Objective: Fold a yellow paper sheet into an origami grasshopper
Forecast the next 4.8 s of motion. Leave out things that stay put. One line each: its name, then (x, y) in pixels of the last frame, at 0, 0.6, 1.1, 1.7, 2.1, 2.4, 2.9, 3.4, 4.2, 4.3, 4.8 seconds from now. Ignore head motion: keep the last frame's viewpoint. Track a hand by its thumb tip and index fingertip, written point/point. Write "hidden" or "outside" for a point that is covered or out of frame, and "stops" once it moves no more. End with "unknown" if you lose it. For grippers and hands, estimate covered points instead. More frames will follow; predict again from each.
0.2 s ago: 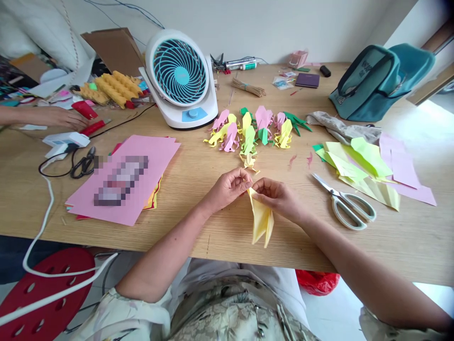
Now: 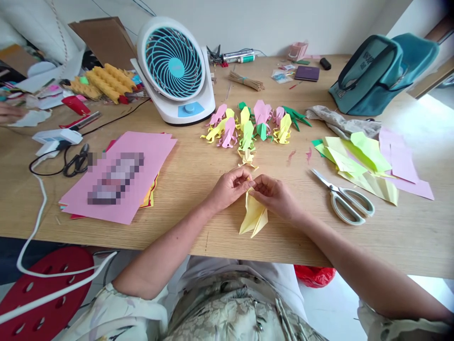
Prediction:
folded yellow origami paper: (254, 212) (247, 210) (251, 199) (254, 194) (256, 192) (255, 194) (257, 196) (255, 199) (256, 200) (255, 199) (251, 194)
left hand: (257, 181)/(250, 185) (254, 175)/(255, 178) (254, 181)/(258, 187) (258, 186)/(262, 187) (259, 185)/(264, 187) (260, 187)/(262, 186) (262, 191)/(263, 189) (259, 192)/(260, 190) (257, 193)/(260, 190) (256, 192)/(258, 190) (253, 187)/(253, 187)
right hand: (248, 191)/(252, 192) (247, 191)/(254, 190) (252, 186)/(257, 185) (254, 184)/(260, 186) (257, 181)/(262, 184) (259, 178)/(265, 183) (263, 182)/(264, 183) (263, 182)/(262, 184) (263, 182)/(261, 187) (262, 183)/(257, 185) (255, 189)/(253, 173)

